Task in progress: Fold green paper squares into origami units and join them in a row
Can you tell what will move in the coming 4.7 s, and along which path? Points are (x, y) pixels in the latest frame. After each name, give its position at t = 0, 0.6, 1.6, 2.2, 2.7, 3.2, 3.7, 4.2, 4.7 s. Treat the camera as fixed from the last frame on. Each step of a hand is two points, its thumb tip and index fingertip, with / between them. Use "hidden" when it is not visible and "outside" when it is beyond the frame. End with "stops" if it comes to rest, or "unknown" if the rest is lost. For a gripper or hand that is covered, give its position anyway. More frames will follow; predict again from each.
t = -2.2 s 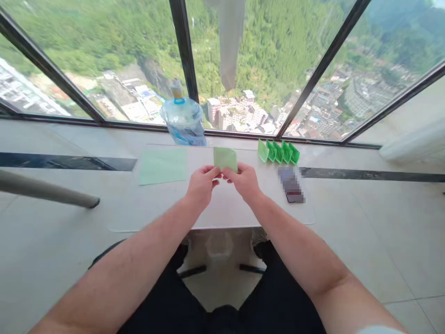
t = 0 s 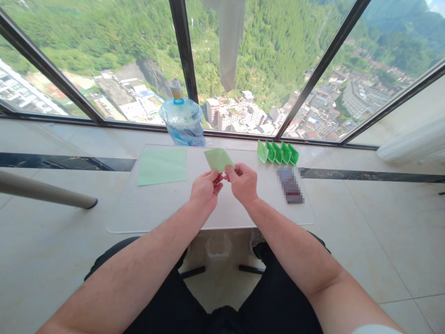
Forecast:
folded light green paper: (218, 160) (222, 161) (229, 166) (230, 168) (227, 165) (228, 166) (231, 166) (232, 167) (230, 163)
left hand: (218, 171)/(218, 171) (222, 170)/(219, 172) (229, 171)/(223, 177) (229, 176)/(226, 179) (226, 174)/(222, 176) (226, 174)/(223, 176) (230, 175)/(225, 178) (231, 176)/(226, 179) (226, 174)/(222, 176)
right hand: (226, 165)/(227, 170) (230, 161)/(229, 170) (230, 161)/(233, 167) (232, 160)/(233, 163) (233, 159)/(238, 160) (237, 157)/(239, 160) (239, 156)/(243, 155) (238, 155)/(241, 151) (239, 155)/(239, 157)

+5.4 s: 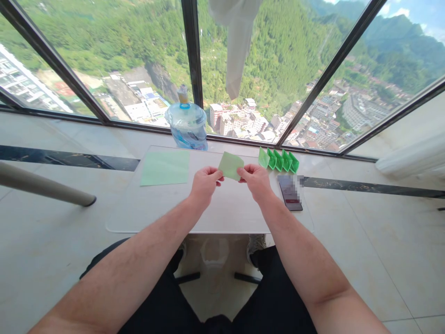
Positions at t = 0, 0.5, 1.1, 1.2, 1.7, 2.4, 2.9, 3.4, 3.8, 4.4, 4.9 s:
folded light green paper: (232, 166) (231, 167) (229, 177) stops
left hand: (224, 173)/(221, 176) (221, 172)/(220, 174) (222, 178)/(221, 171) (221, 178)/(219, 172) (225, 180)/(221, 170) (227, 178)/(220, 172) (232, 183)/(226, 175) (225, 177)/(223, 172) stops
right hand: (236, 167)/(239, 174) (233, 174)/(235, 175) (236, 177)/(240, 173) (236, 180)/(239, 174) (238, 179)/(240, 174) (236, 181)/(239, 179) (233, 182)/(237, 181) (239, 180)/(233, 176) (240, 179)/(234, 174) stops

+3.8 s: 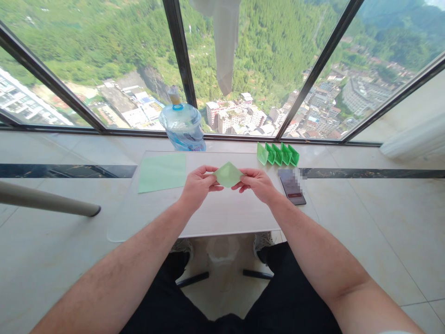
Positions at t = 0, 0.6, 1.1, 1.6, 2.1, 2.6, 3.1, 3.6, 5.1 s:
left hand: (222, 175)/(219, 172) (222, 175)/(219, 172) (221, 176)/(220, 172) (219, 175)/(218, 172) (218, 176)/(215, 176) (223, 175)/(212, 177) (229, 179)/(227, 177) stops
right hand: (238, 178)/(231, 173) (240, 180)/(232, 173) (240, 178)/(232, 173) (240, 178)/(232, 173) (241, 178)/(234, 176) (242, 179)/(234, 178) (236, 182)/(229, 182) (230, 173)/(232, 179) (226, 177)/(229, 179)

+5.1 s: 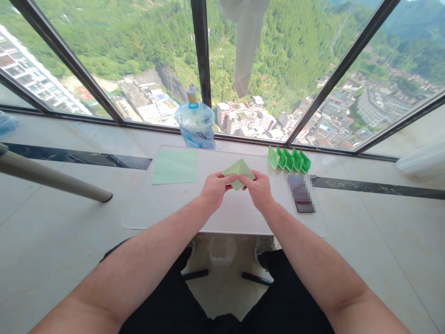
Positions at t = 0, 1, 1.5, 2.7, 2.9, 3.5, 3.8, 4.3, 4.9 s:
folded light green paper: (239, 173) (241, 173) (240, 174) (238, 167) (244, 170) (241, 173) (243, 177) (244, 177) (245, 181)
left hand: (241, 175)/(238, 174) (232, 171)/(227, 175) (240, 174)/(236, 176) (241, 177)/(240, 174) (238, 180)/(240, 171) (235, 172)/(231, 176) (241, 180)/(236, 179) (240, 179)/(237, 179) (238, 179)/(239, 176)
right hand: (239, 176)/(241, 179) (240, 176)/(242, 178) (239, 177)/(240, 179) (237, 174)/(237, 170) (243, 172)/(241, 176) (247, 170)/(247, 178) (245, 180)/(246, 185) (245, 180)/(246, 183) (246, 180)/(242, 178)

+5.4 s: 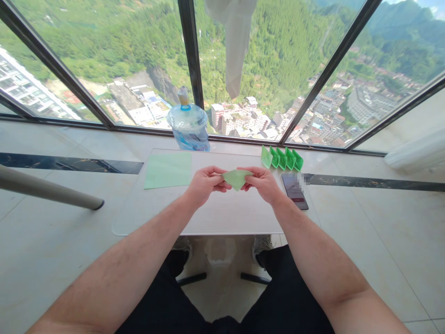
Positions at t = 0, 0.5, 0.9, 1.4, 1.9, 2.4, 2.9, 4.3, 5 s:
left hand: (228, 178)/(227, 175) (228, 176)/(226, 174) (229, 177)/(229, 175) (225, 179)/(225, 175) (232, 178)/(224, 174) (235, 178)/(228, 174) (232, 175)/(228, 176) (235, 180)/(232, 181) (235, 183)/(231, 186)
right hand: (244, 179)/(236, 171) (245, 178)/(238, 174) (244, 178)/(236, 175) (246, 180)/(239, 175) (241, 182)/(237, 181) (235, 178)/(236, 179) stops

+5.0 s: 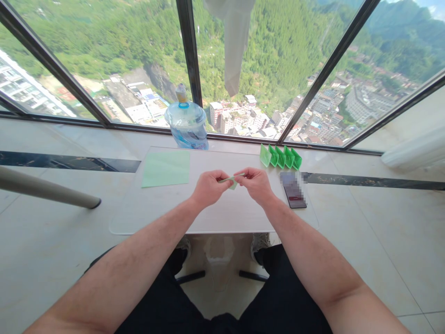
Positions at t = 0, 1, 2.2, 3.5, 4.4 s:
folded light green paper: (233, 180) (235, 182) (232, 168) (230, 178) (234, 172)
left hand: (234, 181)/(230, 185) (236, 182)/(230, 188) (234, 174)/(234, 171) (230, 176)/(229, 180) (231, 173)/(231, 171)
right hand: (234, 177)/(234, 176) (239, 171)/(240, 176) (233, 175)/(231, 173) (233, 177)/(233, 178) (238, 169)/(237, 172)

